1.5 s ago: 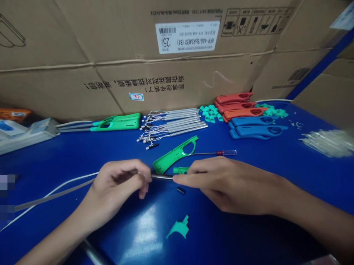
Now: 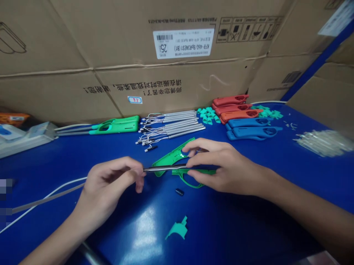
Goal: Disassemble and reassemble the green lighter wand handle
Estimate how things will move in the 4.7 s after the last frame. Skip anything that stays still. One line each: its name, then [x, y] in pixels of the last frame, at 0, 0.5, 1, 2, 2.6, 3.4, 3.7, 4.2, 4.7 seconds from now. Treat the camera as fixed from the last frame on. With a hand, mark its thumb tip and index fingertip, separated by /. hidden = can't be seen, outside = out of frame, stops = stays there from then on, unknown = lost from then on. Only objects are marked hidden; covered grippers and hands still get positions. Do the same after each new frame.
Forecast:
thin metal lighter wand with wires: [167, 168] [167, 164] [169, 166] [199, 192] [201, 185] [202, 179] stops
small black nozzle sleeve: [179, 192] [179, 192] [179, 192] [179, 192] [179, 192] [167, 183] [169, 187] stops
left hand: [140, 168]/[142, 176] [136, 165]/[140, 175] [142, 168]/[145, 179] [175, 194]/[174, 211] [167, 192]/[175, 195] [164, 188]/[166, 186] [168, 191]/[171, 191] [166, 190]/[170, 188] [166, 192]/[169, 192]
right hand: [192, 171]/[186, 173] [193, 163]/[193, 166] [191, 166]/[195, 168] [186, 196]/[186, 210] [192, 187]/[194, 199] [194, 181]/[200, 192] [194, 184]/[197, 195] [186, 184]/[187, 196] [187, 184]/[195, 198]

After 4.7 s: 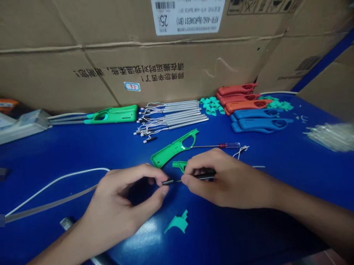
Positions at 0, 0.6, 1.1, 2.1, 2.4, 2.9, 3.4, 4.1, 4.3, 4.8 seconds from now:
thin metal lighter wand with wires: [205, 175] [205, 176] [205, 177] [205, 178] [204, 179] [202, 181] [202, 183] [198, 186] stops
small black nozzle sleeve: [168, 182] [169, 184] [169, 186] [173, 188] [173, 188] [174, 189] [176, 192] stops
left hand: [164, 186]/[168, 186] [164, 187]/[172, 182] [165, 189]/[172, 187] [171, 191]/[176, 190] [172, 191]/[177, 190] [173, 190]/[178, 189] [175, 193]/[180, 195] [177, 201]/[185, 203] [179, 203]/[185, 205] [177, 195]/[181, 196]
right hand: [188, 178]/[196, 193] [185, 182]/[187, 199] [185, 181]/[192, 197] [183, 182]/[186, 197] [180, 182]/[183, 196] [181, 183]/[189, 200] [181, 185]/[185, 204] [180, 195]/[187, 196] [181, 194]/[189, 197] [178, 197]/[190, 194]

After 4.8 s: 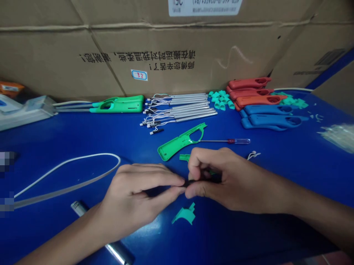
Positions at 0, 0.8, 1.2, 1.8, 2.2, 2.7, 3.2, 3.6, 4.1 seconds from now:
thin metal lighter wand with wires: [208, 177] [209, 176] [191, 178] [187, 185] [187, 187] [187, 188] [187, 188] [192, 179] [194, 179]
small black nozzle sleeve: [186, 184] [183, 178] [176, 179] [178, 186] [178, 187] [178, 188] [179, 188] [179, 182] [182, 188]
left hand: [186, 187]/[191, 188] [181, 183]/[179, 182] [179, 185]/[183, 174] [177, 190]/[183, 196] [179, 190]/[177, 207] [180, 192]/[186, 198] [180, 194]/[183, 202] [187, 200]/[191, 181] [186, 197]/[190, 190]
right hand: [187, 188]/[201, 186] [196, 187]/[202, 193] [196, 184]/[203, 193] [196, 188]/[208, 203] [197, 189]/[206, 205] [202, 190]/[198, 203] [199, 190]/[199, 204] [196, 182]/[202, 193] [197, 178]/[197, 191]

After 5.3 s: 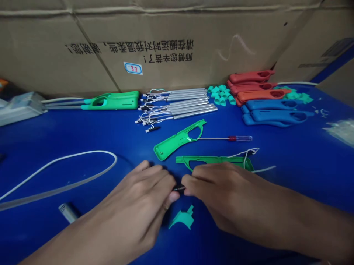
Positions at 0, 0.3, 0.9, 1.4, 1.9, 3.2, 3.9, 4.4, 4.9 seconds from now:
thin metal lighter wand with wires: [183, 188] [181, 187] [185, 184] [185, 192] [191, 178] [209, 185] [205, 185] stops
small black nozzle sleeve: [177, 189] [176, 188] [178, 185] [181, 192] hidden [169, 185] [168, 190] [168, 194] [174, 191]
left hand: [171, 191]/[169, 209] [165, 188]/[169, 205] [175, 187]/[173, 196] [176, 196]/[179, 210] unknown
right hand: [209, 192]/[195, 202] [202, 196]/[194, 205] [190, 186]/[202, 203] [195, 191]/[200, 213] [204, 169]/[210, 190] [195, 184]/[211, 204] [193, 190]/[219, 205] [192, 188]/[218, 200] [192, 188]/[218, 200]

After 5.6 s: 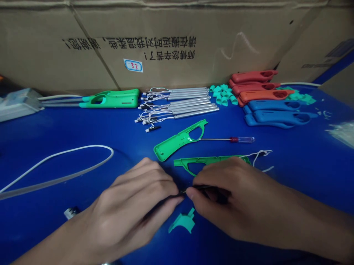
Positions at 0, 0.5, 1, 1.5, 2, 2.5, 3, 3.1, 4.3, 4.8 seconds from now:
thin metal lighter wand with wires: [207, 188] [207, 188] [208, 191] [210, 194] [211, 194] [215, 194] [225, 184] [224, 184] [188, 186] [188, 188]
small black nozzle sleeve: [180, 194] [181, 192] [181, 193] [180, 194] [177, 193] [181, 192] [168, 175] [167, 173] [163, 183] [160, 194]
left hand: [174, 198]/[183, 201] [178, 196]/[186, 199] [177, 196]/[183, 208] [177, 197]/[179, 214] [183, 198]/[187, 194] [179, 196]/[183, 206] unknown
right hand: [193, 193]/[221, 205] [193, 192]/[215, 207] [193, 193]/[215, 209] [192, 193]/[214, 210] [194, 191]/[212, 211] [195, 192]/[212, 212] [204, 180]/[237, 204] [203, 181]/[238, 203] [200, 184]/[222, 211] [205, 188]/[209, 214]

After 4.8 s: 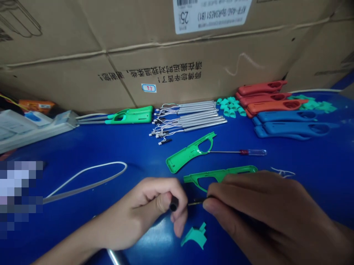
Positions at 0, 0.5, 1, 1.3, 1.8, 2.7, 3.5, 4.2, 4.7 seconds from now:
thin metal lighter wand with wires: [199, 201] [197, 208] [197, 208] [197, 211] [197, 212] [198, 212] [197, 206] [200, 194] [198, 195]
small black nozzle sleeve: [174, 205] [174, 208] [175, 207] [174, 216] [176, 218] [187, 220] [190, 203] [182, 199] [182, 197]
left hand: [181, 197]/[177, 223] [184, 199]/[176, 225] [181, 196]/[175, 225] [183, 204]/[181, 232] [189, 213]/[186, 234] [192, 224]/[187, 222] [192, 216]/[202, 202] [184, 199]/[192, 196] [183, 197]/[191, 193]
right hand: [215, 201]/[220, 228] [215, 202]/[210, 217] [214, 199]/[213, 218] [211, 207]/[221, 229] [209, 213]/[214, 229] [214, 209]/[223, 234] [215, 205]/[208, 218] [211, 196]/[225, 223] [208, 195]/[223, 223]

